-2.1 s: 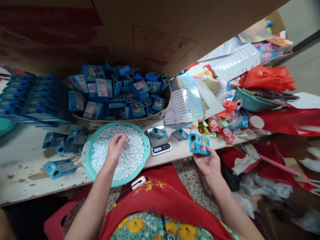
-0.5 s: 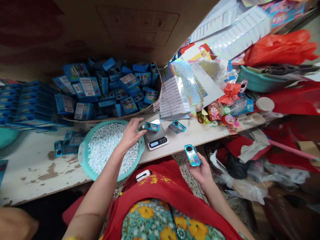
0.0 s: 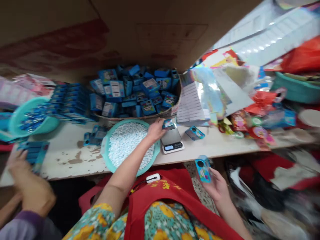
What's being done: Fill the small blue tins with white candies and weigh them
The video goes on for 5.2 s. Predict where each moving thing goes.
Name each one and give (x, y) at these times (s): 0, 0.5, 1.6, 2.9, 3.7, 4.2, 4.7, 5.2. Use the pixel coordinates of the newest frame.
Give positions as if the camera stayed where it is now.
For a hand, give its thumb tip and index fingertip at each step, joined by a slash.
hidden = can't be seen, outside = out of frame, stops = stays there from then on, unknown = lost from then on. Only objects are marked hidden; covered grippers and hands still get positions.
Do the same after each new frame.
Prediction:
small blue candy tin: (168, 124) (82, 163) (90, 139) stops
small blue candy tin: (203, 169) (184, 152) (155, 158) (141, 150) (128, 143) stops
left hand: (167, 128)/(165, 122) (85, 161)/(77, 161) (146, 159)/(146, 143) (117, 138)/(118, 139) (108, 126)/(110, 131) (107, 124)/(110, 126) (104, 123)/(111, 128) (104, 123)/(113, 128)
right hand: (207, 169)/(206, 165) (184, 151)/(181, 148) (158, 153)/(154, 154) (137, 155)/(141, 146) (124, 147)/(125, 139) (124, 144)/(125, 136) stops

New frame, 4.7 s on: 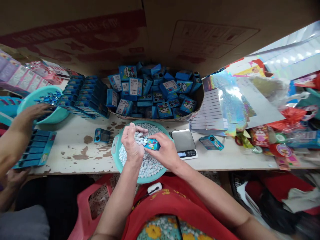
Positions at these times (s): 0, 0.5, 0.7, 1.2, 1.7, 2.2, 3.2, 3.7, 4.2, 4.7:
small blue candy tin: (151, 144) (152, 145) (151, 144) (152, 145) (176, 148) (155, 150) (152, 145) (150, 146) (154, 144) (185, 139)
left hand: (133, 124)/(137, 130) (133, 124)/(140, 131) (134, 126)/(141, 133) (135, 129)/(140, 126) (155, 137)/(152, 136) (130, 133)/(133, 137) (137, 125)/(137, 130) (137, 123)/(137, 127) (143, 123)/(142, 127) (169, 108)/(165, 100)
right hand: (146, 148)/(147, 139) (147, 148)/(148, 139) (148, 149)/(149, 140) (152, 152)/(155, 140) (175, 152)/(178, 142) (152, 157)/(153, 147) (148, 149)/(150, 140) (149, 147)/(150, 138) (155, 149)/(157, 139) (189, 138)/(191, 133)

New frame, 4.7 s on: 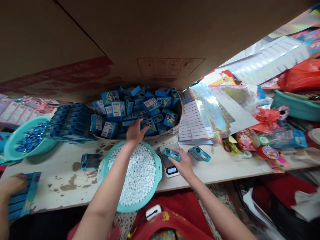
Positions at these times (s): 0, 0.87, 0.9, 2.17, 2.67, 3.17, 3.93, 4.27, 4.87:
small blue candy tin: (149, 126) (149, 167) (149, 169) (149, 179) (133, 174) (131, 172) (134, 169) (145, 171) (143, 169)
left hand: (147, 128)/(144, 121) (149, 171)/(145, 171) (148, 177)/(146, 175) (114, 161)/(119, 164) (104, 162)/(109, 166) (99, 160)/(107, 165) (101, 160)/(111, 159) (128, 154)/(126, 151) (122, 158)/(124, 160)
right hand: (170, 156)/(172, 150) (148, 182)/(160, 155) (147, 183)/(158, 156) (139, 185)/(145, 173) (125, 184)/(124, 174) (124, 180)/(123, 171) (128, 177)/(128, 167) (140, 181)/(141, 170) (136, 178)/(138, 169)

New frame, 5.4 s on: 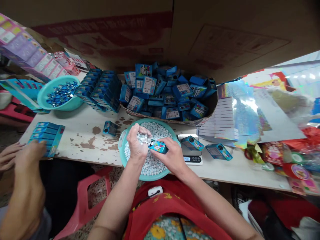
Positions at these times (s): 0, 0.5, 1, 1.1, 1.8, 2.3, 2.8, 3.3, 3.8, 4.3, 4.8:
small blue candy tin: (157, 146) (158, 146) (157, 145) (157, 144) (158, 142) (177, 164) (229, 177) (231, 173) (232, 175) (227, 179) (226, 180)
left hand: (137, 125)/(141, 134) (144, 122)/(145, 129) (145, 120)/(145, 124) (145, 121)/(147, 122) (149, 116)/(151, 123) (146, 130)/(147, 134) unknown
right hand: (152, 151)/(156, 144) (154, 149)/(156, 141) (153, 146)/(156, 140) (154, 146)/(156, 139) (157, 146)/(159, 138) (179, 172)/(181, 161) (230, 180)/(232, 173) (234, 175)/(235, 169) (233, 177)/(237, 172) (228, 181)/(230, 176) (227, 182)/(229, 177)

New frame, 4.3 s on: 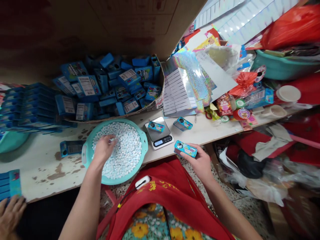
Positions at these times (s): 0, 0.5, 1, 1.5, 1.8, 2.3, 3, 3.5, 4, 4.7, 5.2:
small blue candy tin: (155, 127) (155, 127) (155, 127) (155, 127) (155, 127) (155, 125) (69, 168) stops
small blue candy tin: (186, 149) (185, 150) (189, 148) (192, 144) (190, 144) (185, 145) (159, 128) (158, 127) (156, 123) (113, 147) (117, 146)
left hand: (116, 140)/(116, 138) (107, 143)/(107, 141) (147, 129)/(151, 129) (152, 121)/(153, 120) (148, 127)/(148, 126) (149, 129)/(148, 129) (67, 173)/(64, 176) (109, 143)/(107, 141) (106, 137)/(108, 141) (67, 139)/(79, 144) (75, 133)/(87, 139)
right hand: (182, 153)/(186, 146) (182, 154)/(186, 147) (186, 151)/(189, 145) (190, 147)/(193, 141) (187, 147)/(190, 141) (180, 148)/(185, 141) (159, 133)/(165, 123) (176, 142)/(177, 139) (149, 127)/(155, 118) (103, 155)/(102, 145) (109, 154)/(107, 144)

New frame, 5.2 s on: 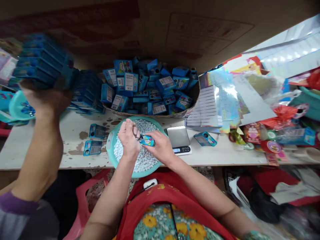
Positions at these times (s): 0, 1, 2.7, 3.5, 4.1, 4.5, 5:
small blue candy tin: (146, 141) (183, 133) stops
small blue candy tin: (183, 102) (184, 100) (151, 142) (144, 143) (145, 143) (147, 143) (154, 142)
left hand: (132, 119)/(135, 127) (188, 100)/(183, 95) (127, 126)/(129, 129) (124, 122)/(129, 130) (123, 123)/(130, 133) (118, 124)/(124, 130) (145, 132)/(142, 131)
right hand: (144, 145)/(144, 136) (197, 135)/(201, 127) (145, 147)/(148, 138) (140, 146)/(141, 136) (139, 147)/(140, 138) (144, 148)/(145, 138) (148, 148)/(150, 137)

